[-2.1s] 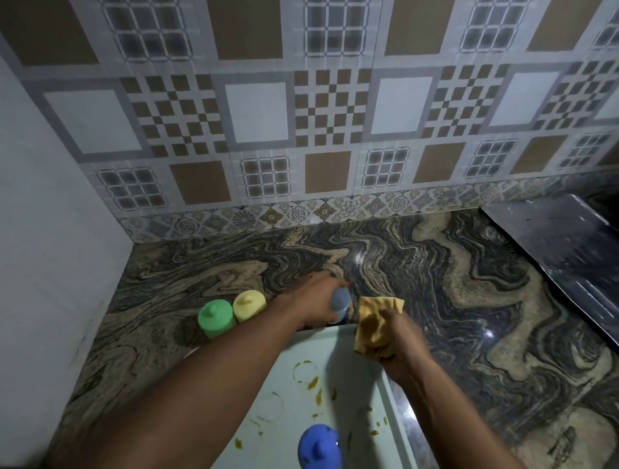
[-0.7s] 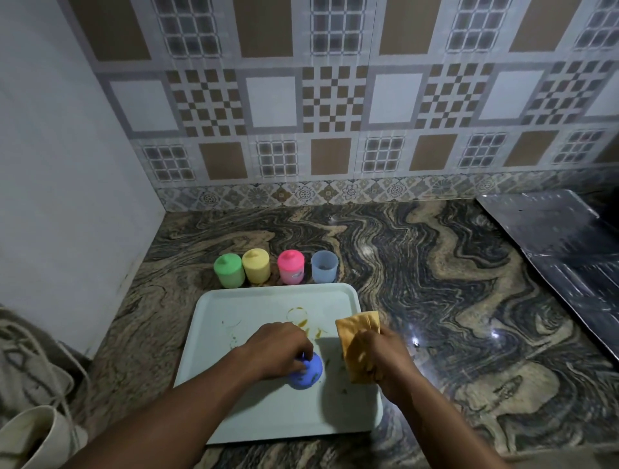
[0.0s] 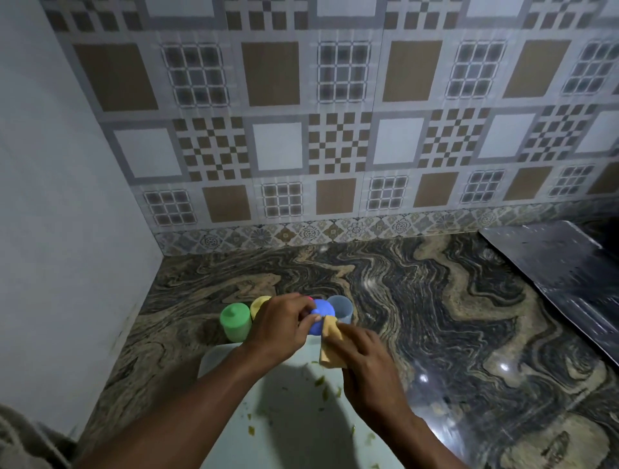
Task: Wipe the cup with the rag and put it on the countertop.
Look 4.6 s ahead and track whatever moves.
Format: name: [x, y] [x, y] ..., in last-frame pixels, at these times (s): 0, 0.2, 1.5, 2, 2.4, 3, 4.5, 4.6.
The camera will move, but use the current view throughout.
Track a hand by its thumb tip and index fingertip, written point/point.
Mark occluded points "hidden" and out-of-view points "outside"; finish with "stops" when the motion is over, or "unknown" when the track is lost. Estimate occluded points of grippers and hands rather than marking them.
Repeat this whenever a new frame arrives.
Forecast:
yellow rag: [331, 343] [359, 326] [342, 331] [348, 324] [350, 320] [332, 306] [355, 317] [352, 319]
blue cup lid: [321, 315] [318, 299] [327, 331] [331, 319] [329, 312] [323, 290] [334, 305] [333, 310]
left hand: [317, 315]/[312, 313] [315, 298]/[304, 302] [326, 283]/[323, 300] [327, 269]/[326, 294] [329, 268]/[329, 293] [293, 254]/[309, 269] [331, 303]/[339, 285] [333, 308]/[337, 293]
right hand: [347, 355]/[326, 326] [358, 319]/[347, 313] [332, 305]/[332, 313] [340, 301]/[342, 302] [344, 298]/[342, 295] [337, 287]/[336, 291] [350, 294]/[346, 294] [347, 297]/[344, 297]

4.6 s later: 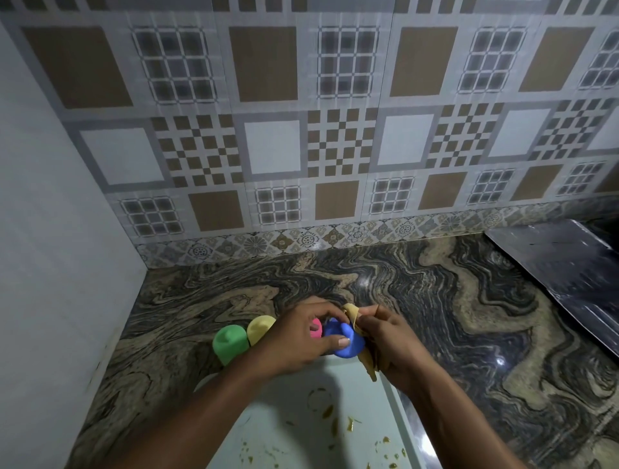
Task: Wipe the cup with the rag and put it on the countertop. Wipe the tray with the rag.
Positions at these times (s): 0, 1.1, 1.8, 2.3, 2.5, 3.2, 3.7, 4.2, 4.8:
yellow rag: [366, 348] [389, 353] [384, 364] [348, 385] [302, 394] [229, 426] [209, 450] outside outside
blue cup lid: [343, 337] [353, 324] [350, 323] [345, 324] stops
left hand: [345, 339]/[349, 321] [357, 316]/[348, 312] [354, 319]/[345, 313] [320, 312]/[308, 318] [248, 349]/[227, 368] [197, 421]/[189, 431] [197, 422]/[193, 430] [198, 420]/[191, 425] [197, 417]/[193, 421]
right hand: [359, 321]/[355, 322] [390, 332]/[379, 339] [394, 347]/[373, 348] [352, 371]/[346, 379] [294, 375]/[291, 380] outside/[224, 457] [234, 453]/[209, 442] outside outside

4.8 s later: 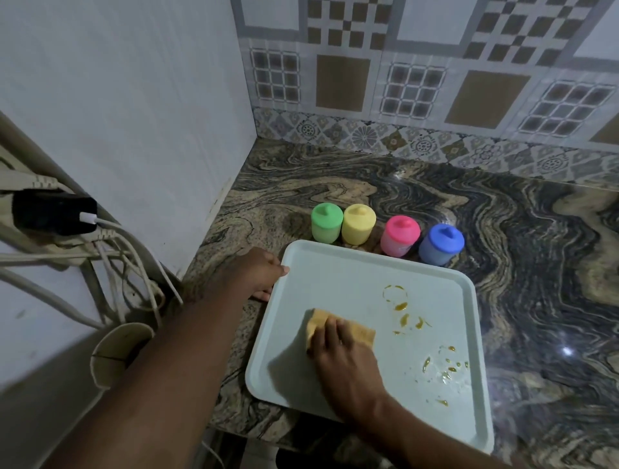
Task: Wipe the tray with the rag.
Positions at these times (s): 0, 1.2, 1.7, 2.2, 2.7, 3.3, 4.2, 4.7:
yellow rag: [339, 327] [402, 279] [443, 299] [415, 401] [478, 317] [518, 297] [531, 332] [537, 372]
left hand: [287, 267]/[282, 269] [346, 301]/[347, 272] [356, 307]/[355, 281] [359, 308]/[360, 281] [375, 309]/[373, 282] [424, 332]/[416, 298] [428, 337]/[420, 302] [428, 338]/[420, 301]
right hand: [340, 367]/[340, 348] [395, 304]/[392, 298] [464, 325]/[440, 305] [404, 430]/[395, 422] [481, 336]/[470, 309] [544, 329]/[512, 295] [531, 349]/[519, 339] [572, 398]/[520, 357]

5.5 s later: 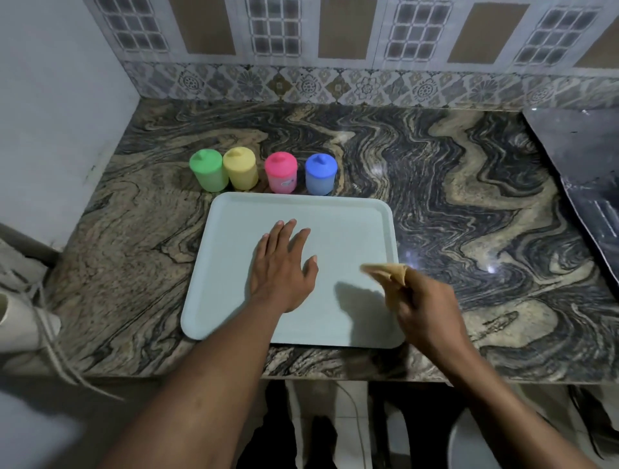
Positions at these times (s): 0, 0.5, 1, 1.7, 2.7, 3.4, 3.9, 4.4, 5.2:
yellow rag: [387, 275] [360, 315] [363, 337] [196, 294] [228, 225] [225, 295] [259, 208] [366, 214] [391, 288]
left hand: [311, 257]/[303, 229] [227, 219]/[202, 219] [213, 246]/[197, 256] [207, 241]/[202, 259] [214, 209]/[208, 228] [220, 224]/[206, 217] [237, 246]/[231, 223] [240, 247]/[231, 223] [322, 257]/[316, 222]
right hand: [394, 286]/[373, 264] [369, 346]/[367, 314] [358, 379]/[355, 344] [216, 302]/[200, 299] [223, 251]/[219, 231] [251, 294]/[228, 299] [258, 235]/[255, 227] [366, 233]/[360, 223] [390, 322]/[389, 307]

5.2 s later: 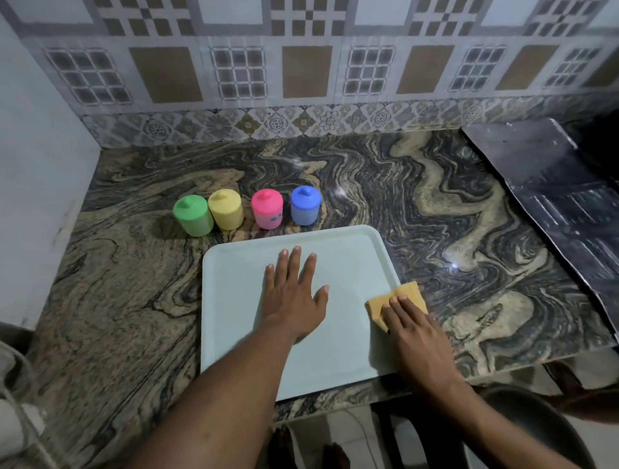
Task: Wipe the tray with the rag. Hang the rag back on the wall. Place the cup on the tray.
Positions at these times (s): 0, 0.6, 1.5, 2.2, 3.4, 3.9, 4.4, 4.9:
yellow rag: [395, 304] [408, 295] [145, 125] outside outside stops
left hand: [323, 284]/[310, 251] [352, 256]/[341, 264] outside/[18, 63] unknown
right hand: [399, 336]/[393, 321] [422, 287]/[409, 284] [148, 29]/outside unknown

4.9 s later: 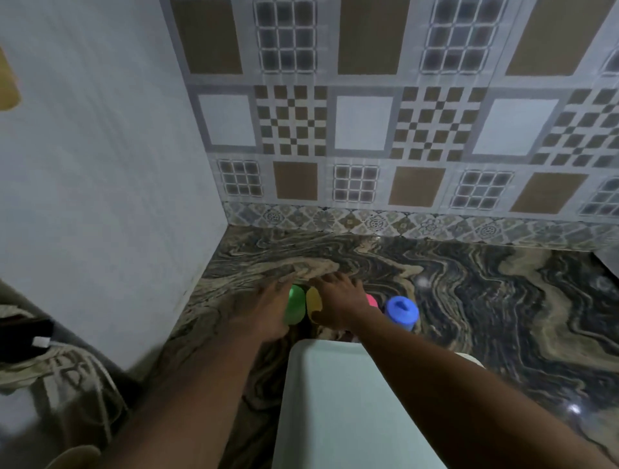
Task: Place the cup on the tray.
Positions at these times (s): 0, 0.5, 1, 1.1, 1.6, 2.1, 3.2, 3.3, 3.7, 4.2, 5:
translucent blue cup: [400, 322] [400, 322] [400, 322] [400, 322] [400, 322] [396, 323] [464, 377] [461, 373] [473, 382] [480, 395] [482, 313]
blue cup lid: [402, 309] [402, 309] [402, 309] [402, 309] [402, 309] [399, 309] [465, 366] [461, 361] [473, 366] [485, 378] [488, 298]
green lidded cup: [295, 304] [293, 297] [320, 334] [330, 349] [329, 361] [325, 359] [325, 359] [325, 359] [325, 359] [324, 363] [359, 292]
yellow lidded cup: [314, 303] [313, 298] [362, 330] [374, 350] [370, 376] [377, 368] [377, 368] [377, 368] [379, 380] [381, 392] [404, 303]
pink lidded cup: [371, 303] [371, 303] [371, 303] [371, 303] [371, 303] [365, 312] [431, 378] [431, 373] [430, 376] [425, 383] [438, 301]
pale green tray: [382, 421] [382, 421] [382, 421] [382, 421] [382, 421] [382, 421] [382, 421] [382, 421] [382, 421] [376, 412] [401, 348]
left hand: [288, 327]/[292, 276] [292, 312]/[290, 277] [320, 359]/[320, 309] [326, 372]/[327, 328] [319, 390]/[332, 325] [362, 324]/[370, 271] [434, 391]/[429, 360] [432, 385]/[430, 351] [430, 390]/[435, 339] outside/[376, 433] [411, 388]/[388, 341]
right hand: [315, 314]/[313, 279] [315, 312]/[316, 276] [345, 345]/[359, 296] [361, 364]/[369, 319] [366, 399]/[364, 339] [401, 326]/[401, 281] [465, 394]/[462, 348] [465, 388]/[461, 345] [467, 384]/[480, 336] outside/[437, 439] [445, 382]/[448, 356]

